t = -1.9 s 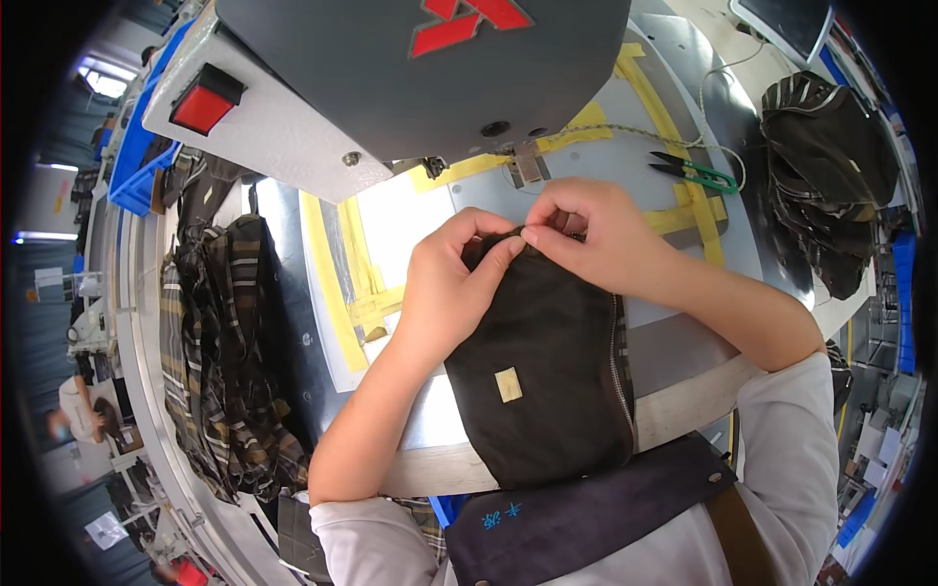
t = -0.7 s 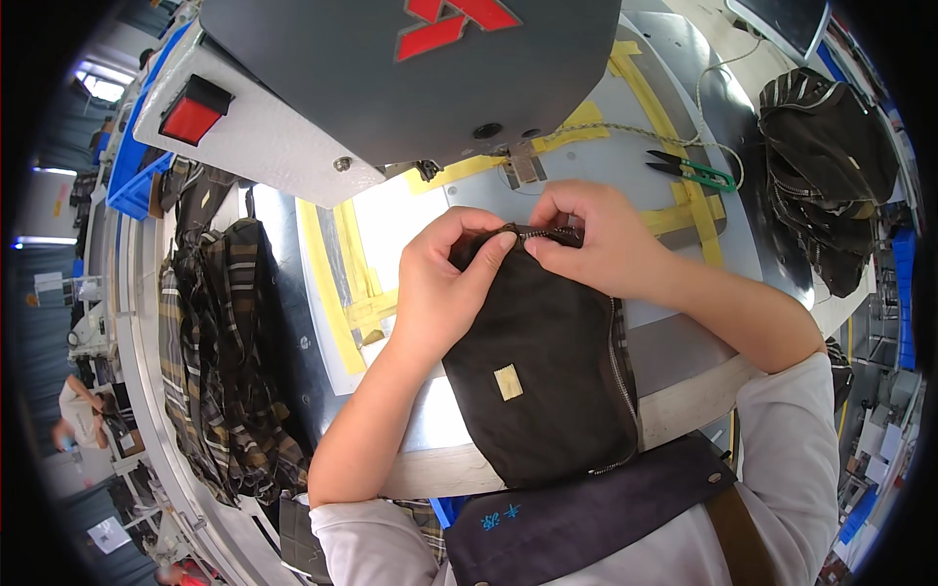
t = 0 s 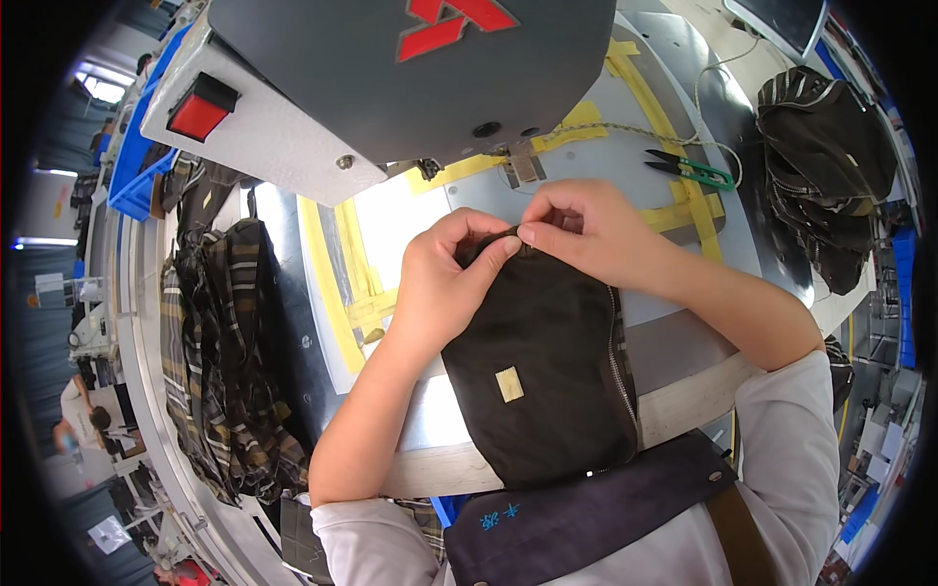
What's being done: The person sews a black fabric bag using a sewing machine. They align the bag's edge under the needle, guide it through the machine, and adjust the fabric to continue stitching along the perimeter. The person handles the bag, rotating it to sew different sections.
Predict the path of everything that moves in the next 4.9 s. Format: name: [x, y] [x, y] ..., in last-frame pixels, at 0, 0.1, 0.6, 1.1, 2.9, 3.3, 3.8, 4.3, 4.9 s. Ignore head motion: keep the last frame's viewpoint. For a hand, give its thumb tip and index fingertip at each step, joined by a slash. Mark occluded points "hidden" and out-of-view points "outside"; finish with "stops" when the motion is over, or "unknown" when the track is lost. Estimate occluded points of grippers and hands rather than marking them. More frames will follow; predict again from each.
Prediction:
black zippered fabric bag: [542, 363] [540, 361] [548, 353] [567, 322] [565, 308] stops
left hand: [509, 242]/[502, 236] [508, 240]/[500, 232] [504, 227]/[496, 224] [504, 195]/[493, 195] [502, 166]/[482, 157] [503, 201]/[490, 173] [521, 235]/[513, 186] stops
right hand: [522, 240]/[530, 237] [530, 242]/[536, 236] [543, 221]/[547, 214] [545, 186]/[547, 170] [554, 192]/[524, 177] [550, 194]/[524, 179] [552, 168]/[561, 161] [544, 168]/[557, 165] [549, 167]/[546, 154]

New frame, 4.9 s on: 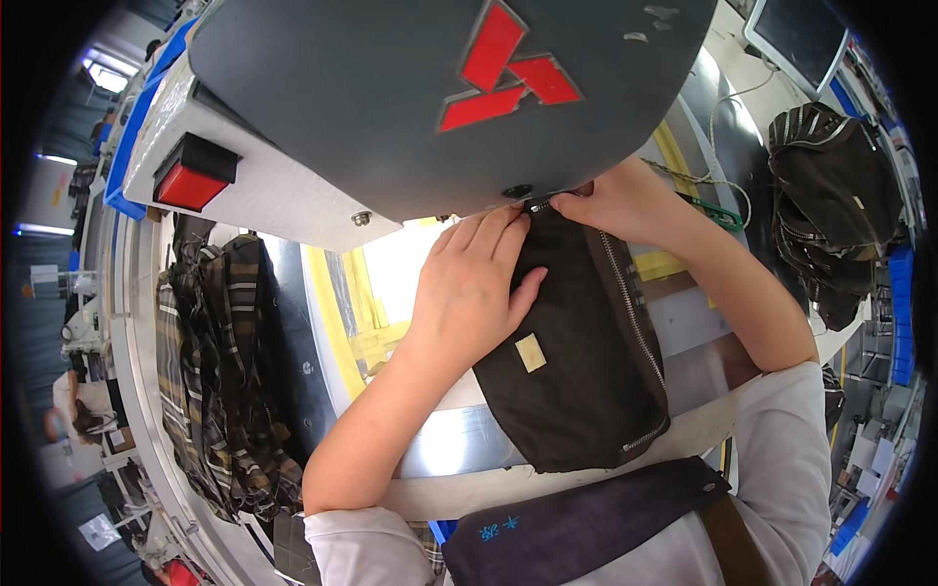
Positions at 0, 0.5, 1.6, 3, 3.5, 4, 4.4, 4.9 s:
right hand: [562, 201]/[558, 186] [554, 207]/[553, 189] [563, 197]/[560, 185] [563, 203]/[552, 197] [559, 217]/[548, 204] [560, 226]/[551, 216] [554, 219]/[552, 214] [550, 209]/[551, 197]

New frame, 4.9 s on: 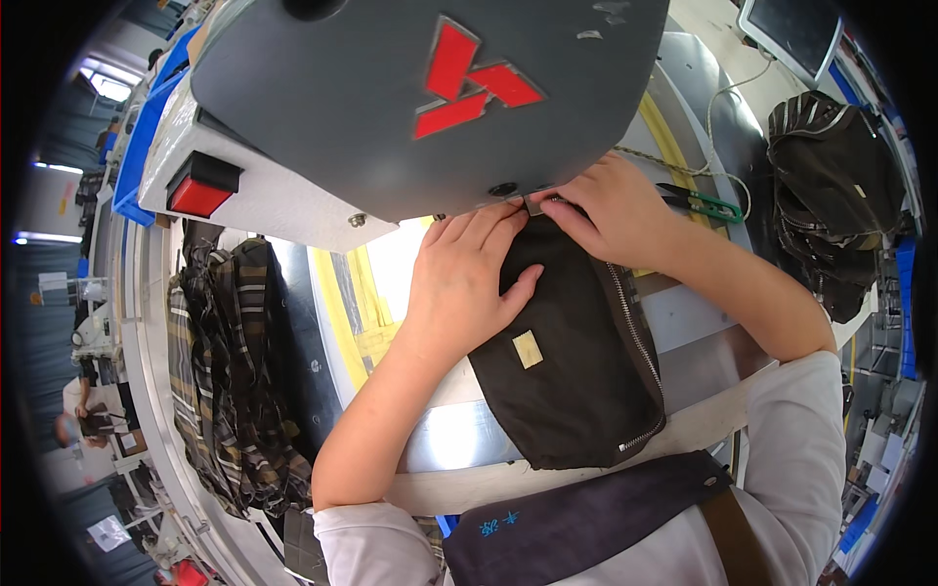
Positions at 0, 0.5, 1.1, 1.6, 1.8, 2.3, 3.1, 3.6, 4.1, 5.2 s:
left hand: [529, 268]/[522, 219] [529, 269]/[520, 218] [528, 272]/[522, 218] [524, 271]/[520, 219] [523, 274]/[521, 223] [522, 271]/[518, 215] [518, 276]/[515, 217] [516, 270]/[512, 213] [513, 257]/[504, 205] [523, 273]/[514, 223]
right hand: [547, 206]/[548, 194] [557, 193]/[564, 185] [574, 236]/[559, 222] [573, 242]/[568, 229] [574, 244]/[561, 228] [574, 243]/[560, 229] [575, 242]/[568, 231] [574, 241]/[563, 227] [574, 229]/[556, 214] [580, 241]/[573, 231]

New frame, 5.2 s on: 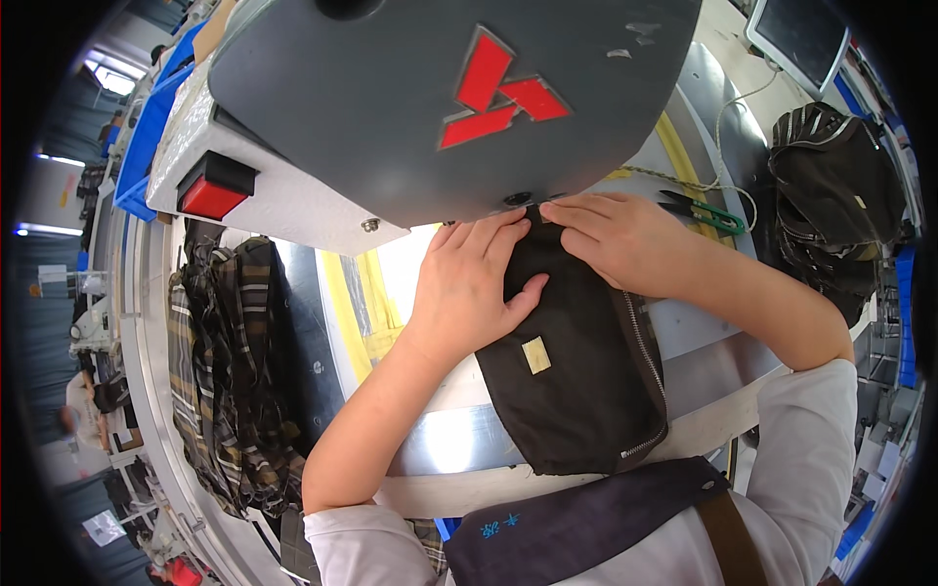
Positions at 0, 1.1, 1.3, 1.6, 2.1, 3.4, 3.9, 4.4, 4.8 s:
black zippered fabric bag: [572, 346] [568, 334] [569, 335] [561, 342] [545, 370] [544, 419] [547, 418] [554, 419] [562, 418]
green thread snips: [705, 212] [705, 212] [705, 212] [705, 212] [705, 212] [575, 271] [600, 230] [610, 257] [619, 282]
left hand: [529, 280]/[522, 230] [527, 257]/[516, 211] [526, 256]/[516, 211] [518, 267]/[508, 222] [507, 242]/[491, 236] [527, 331]/[526, 324] [529, 322]/[526, 317] [539, 338]/[527, 336] [549, 340]/[531, 337]
right hand: [586, 249]/[580, 239] [581, 233]/[566, 218] [581, 233]/[566, 218] [572, 240]/[563, 227] [563, 281]/[561, 268] [564, 273]/[574, 254] [575, 243]/[587, 220] [564, 315]/[582, 311] [555, 317]/[560, 310]

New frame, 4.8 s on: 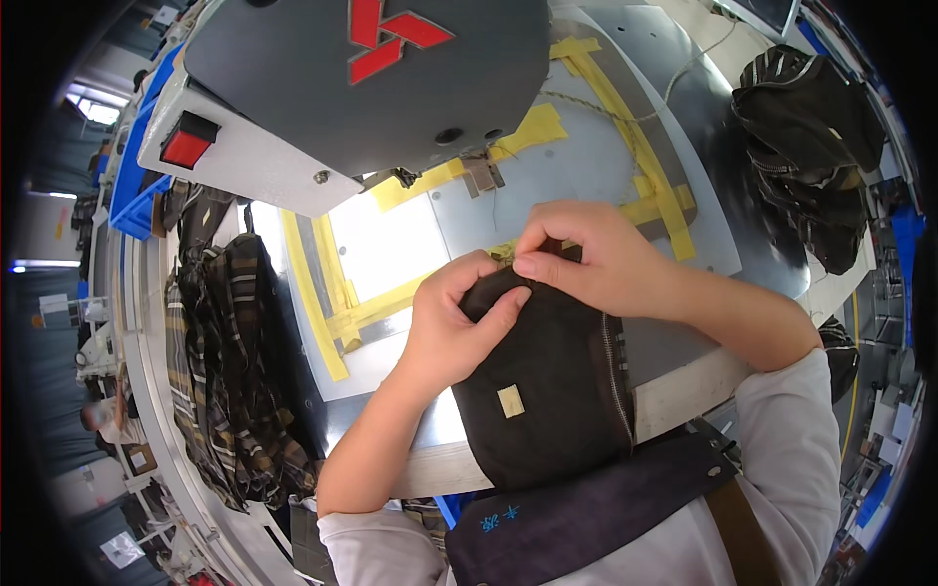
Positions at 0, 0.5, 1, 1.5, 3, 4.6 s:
black zippered fabric bag: [542, 374] [542, 373] [541, 372] [543, 372] [465, 334] [569, 343]
green thread snips: [573, 217] [586, 247] [587, 251] [588, 256] [637, 180] [637, 180]
left hand: [521, 295]/[503, 294] [512, 294]/[505, 289] [510, 294]/[500, 286] [511, 304]/[502, 300] [319, 325]/[321, 332] [493, 248]/[484, 233]
right hand: [521, 267]/[528, 262] [533, 270]/[531, 262] [540, 272]/[535, 263] [556, 291]/[552, 278] [585, 263]/[586, 231] [529, 220]/[531, 224]

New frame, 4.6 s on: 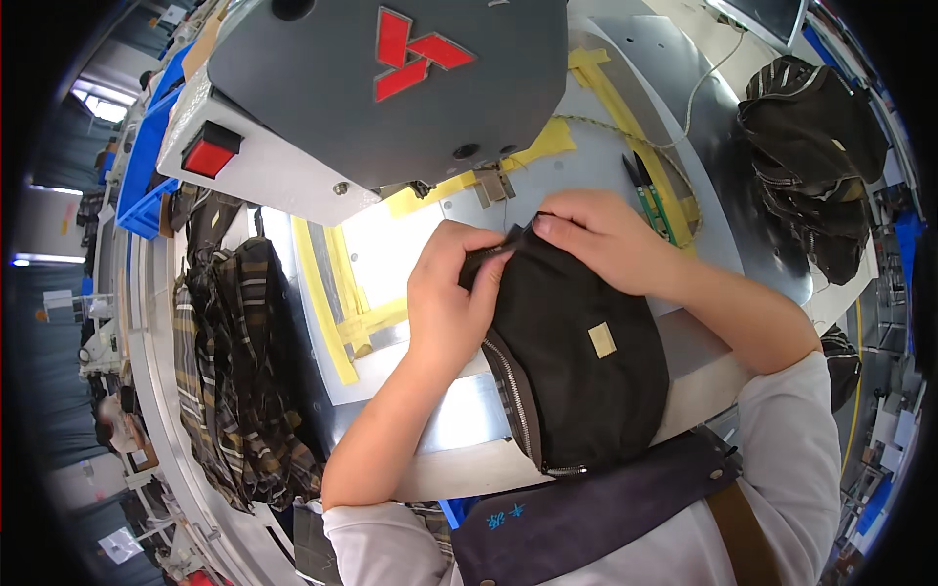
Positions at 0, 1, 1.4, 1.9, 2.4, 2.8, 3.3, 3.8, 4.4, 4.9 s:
left hand: [502, 258]/[495, 243] [508, 262]/[505, 262] [493, 254]/[488, 251] [490, 255]/[491, 251] [504, 266]/[495, 246] [507, 264]/[504, 251] [516, 286]/[525, 277] [515, 288]/[526, 278] [517, 280]/[522, 274] [503, 287]/[507, 272]
right hand: [539, 231]/[540, 234] [530, 261]/[523, 244] [545, 280]/[534, 272] [546, 277]/[533, 271] [551, 259]/[539, 250] [536, 272]/[542, 264] [545, 263]/[547, 254] [558, 269]/[555, 259] [535, 255]/[540, 249] [539, 264]/[549, 258]

